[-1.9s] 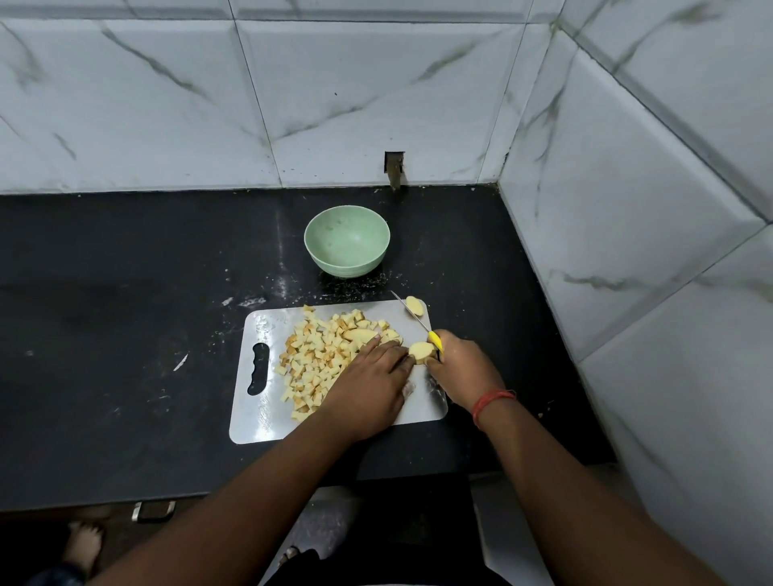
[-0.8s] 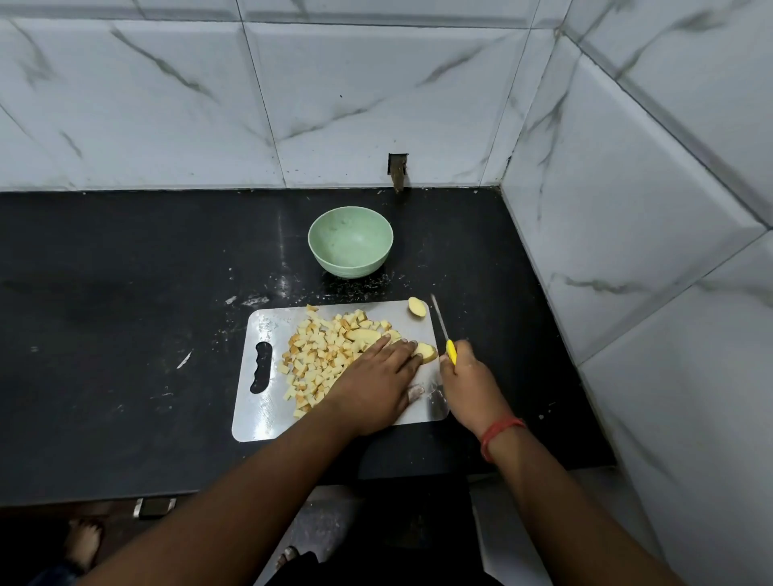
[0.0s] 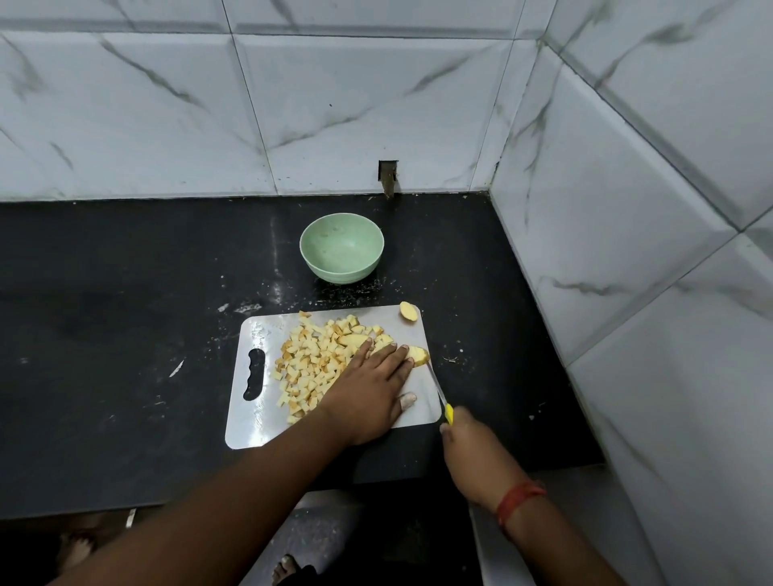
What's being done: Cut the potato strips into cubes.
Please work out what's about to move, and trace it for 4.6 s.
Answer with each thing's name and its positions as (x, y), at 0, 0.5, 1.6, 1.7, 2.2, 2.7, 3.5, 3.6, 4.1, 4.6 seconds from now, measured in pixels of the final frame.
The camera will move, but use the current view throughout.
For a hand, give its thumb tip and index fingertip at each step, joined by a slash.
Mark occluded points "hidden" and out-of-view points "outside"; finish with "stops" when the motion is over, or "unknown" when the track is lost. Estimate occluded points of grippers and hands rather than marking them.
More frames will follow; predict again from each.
yellow-handled knife: (444, 402) (425, 380) (483, 377) (476, 371) (464, 357) (445, 359) (422, 346) (421, 346) (429, 351) (419, 347)
sliced potato piece: (417, 355) (415, 356) (390, 388) stops
left hand: (413, 392)/(410, 351) (410, 394)/(406, 356) (434, 347)/(424, 337) (430, 336)/(419, 325) (422, 336)/(422, 328) (408, 343)/(406, 318) (408, 350)/(407, 323) (409, 351)/(407, 323) (406, 355)/(403, 328) (406, 354)/(402, 328)
right hand: (444, 421)/(447, 426) (428, 404)/(430, 398) (474, 393)/(482, 409) (470, 390)/(479, 407) (458, 374)/(463, 383) (440, 374)/(442, 370) (415, 384)/(420, 383) (414, 382)/(422, 381) (438, 375)/(438, 374) (414, 388)/(420, 384)

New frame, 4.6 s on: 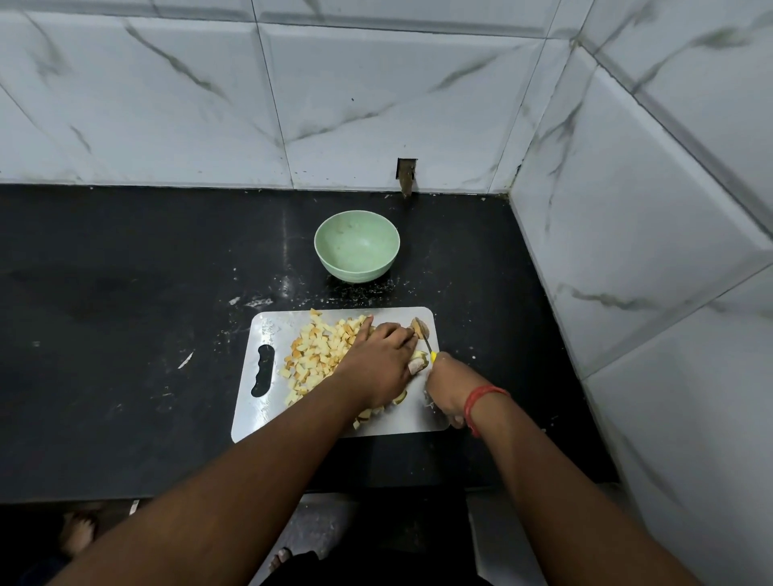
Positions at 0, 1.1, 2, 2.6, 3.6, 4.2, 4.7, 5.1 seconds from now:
yellow-handled knife: (431, 352) (419, 307) (436, 308) (441, 352) (432, 355) (450, 374) (471, 344) (474, 347)
left hand: (418, 358)/(414, 331) (389, 346)/(394, 328) (424, 359)/(420, 325) (420, 354)/(422, 327) (416, 358)/(413, 328) (416, 359)/(415, 327) (438, 355)/(425, 331) (421, 359)/(413, 325)
right hand: (425, 394)/(431, 390) (418, 325)/(429, 325) (429, 326)/(430, 322) (446, 375)/(447, 369) (434, 387)/(444, 367) (450, 395)/(453, 396) (471, 359)/(478, 353) (463, 359)/(476, 348)

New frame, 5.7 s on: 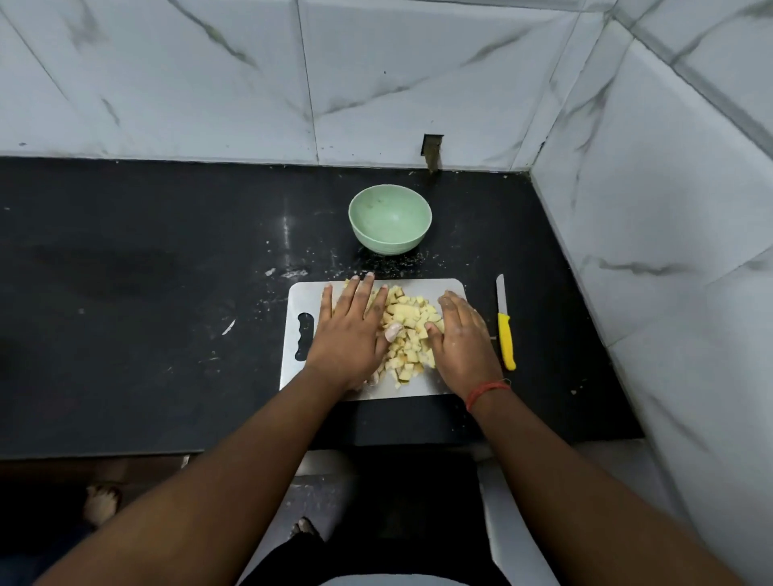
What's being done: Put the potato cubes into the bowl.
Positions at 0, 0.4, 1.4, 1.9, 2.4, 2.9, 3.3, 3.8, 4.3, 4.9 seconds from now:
potato cubes: (402, 336) (401, 340) (385, 349) (384, 339) (385, 292) (387, 223) (384, 222) (374, 341) (373, 336) (385, 338)
left hand: (389, 324)/(381, 286) (391, 316)/(378, 278) (386, 302)/(372, 306) (377, 284)/(367, 306) (372, 247)/(372, 276) (380, 188)/(384, 203) (378, 168)/(384, 189) (332, 247)/(341, 261) (369, 324)/(353, 294) (385, 307)/(366, 313)
right hand: (432, 323)/(442, 300) (425, 300)/(441, 280) (396, 307)/(392, 294) (394, 288)/(401, 290) (392, 248)/(388, 266) (398, 205)/(395, 215) (391, 183)/(386, 194) (360, 263)/(354, 265) (377, 331)/(369, 293) (387, 317)/(388, 303)

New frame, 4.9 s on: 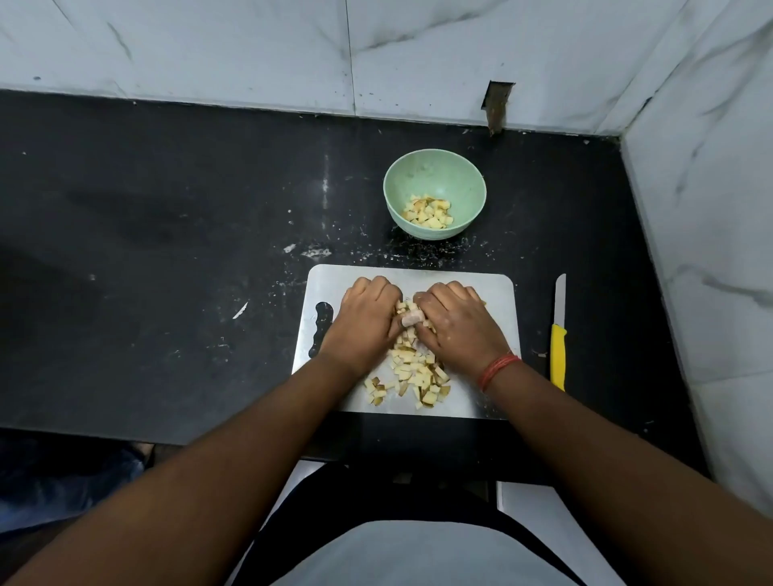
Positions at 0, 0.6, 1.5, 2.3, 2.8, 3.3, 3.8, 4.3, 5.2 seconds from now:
potato cubes: (413, 338) (417, 311) (427, 205) (412, 346) (412, 346) (414, 339) (413, 339) (417, 313) (433, 196)
left hand: (416, 307)/(394, 308) (414, 268)/(395, 291) (411, 115)/(437, 153) (375, 157)/(402, 165) (395, 266)/(397, 245) (418, 325)/(404, 279) (412, 317)/(396, 317) (407, 262)/(400, 299) (408, 118)/(445, 164)
right hand: (417, 318)/(420, 298) (425, 288)/(422, 289) (425, 159)/(433, 167) (457, 142)/(438, 154) (442, 303)/(433, 294) (407, 336)/(414, 281) (422, 325)/(413, 308) (433, 271)/(429, 280) (446, 150)/(440, 165)

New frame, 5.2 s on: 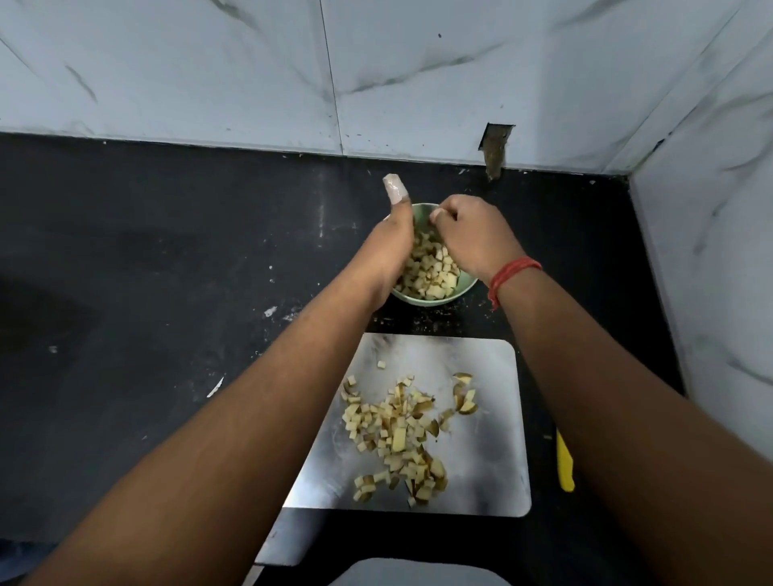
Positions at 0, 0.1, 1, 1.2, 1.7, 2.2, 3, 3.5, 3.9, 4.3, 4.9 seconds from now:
potato cubes: (426, 260) (424, 260) (403, 446) (403, 446) (404, 446) (402, 434) (408, 413) (403, 407) (413, 391) (434, 250) (411, 277)
left hand: (397, 181)/(438, 228) (395, 179)/(439, 226) (374, 276)/(400, 289) (397, 383)/(396, 367) (407, 482)/(395, 388) (404, 461)/(384, 378) (415, 427)/(393, 378) (401, 383)/(384, 395) (398, 346)/(393, 379) (412, 200)/(428, 224) (372, 178)/(436, 222)
right hand: (439, 212)/(434, 225) (437, 211)/(432, 225) (472, 281)/(455, 281) (437, 348)/(425, 356) (409, 486)/(413, 394) (404, 489)/(414, 392) (407, 422)/(405, 380) (417, 384)/(416, 380) (427, 355)/(421, 366) (433, 212)/(426, 213) (411, 216)/(402, 214)

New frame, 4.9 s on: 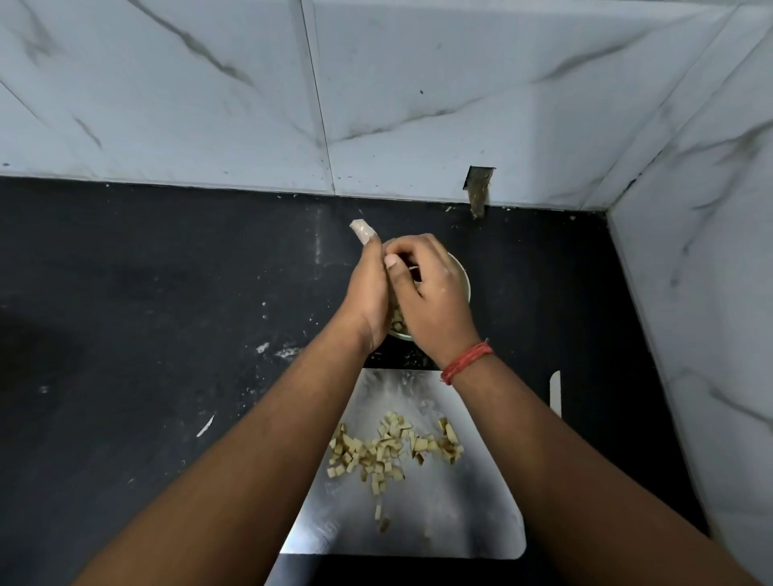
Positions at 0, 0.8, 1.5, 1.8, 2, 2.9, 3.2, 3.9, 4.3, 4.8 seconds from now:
potato cubes: (399, 314) (381, 456) (384, 453) (399, 451) (407, 450) (392, 444) (388, 431) (416, 291) (412, 305) (412, 305)
left hand: (360, 222)/(423, 260) (361, 379)/(370, 375) (382, 479)/(372, 429) (395, 491)/(383, 426) (399, 487)/(387, 422) (387, 434)/(374, 433) (386, 403)/(363, 429) (375, 210)/(418, 265) (376, 222)/(418, 242) (388, 232)/(405, 232)
right hand: (397, 257)/(388, 255) (409, 416)/(406, 390) (389, 475)/(393, 417) (409, 514)/(417, 419) (420, 473)/(432, 404) (401, 420)/(402, 417) (397, 399)/(404, 406) (418, 240)/(411, 248) (422, 249)/(406, 251) (458, 217)/(424, 223)

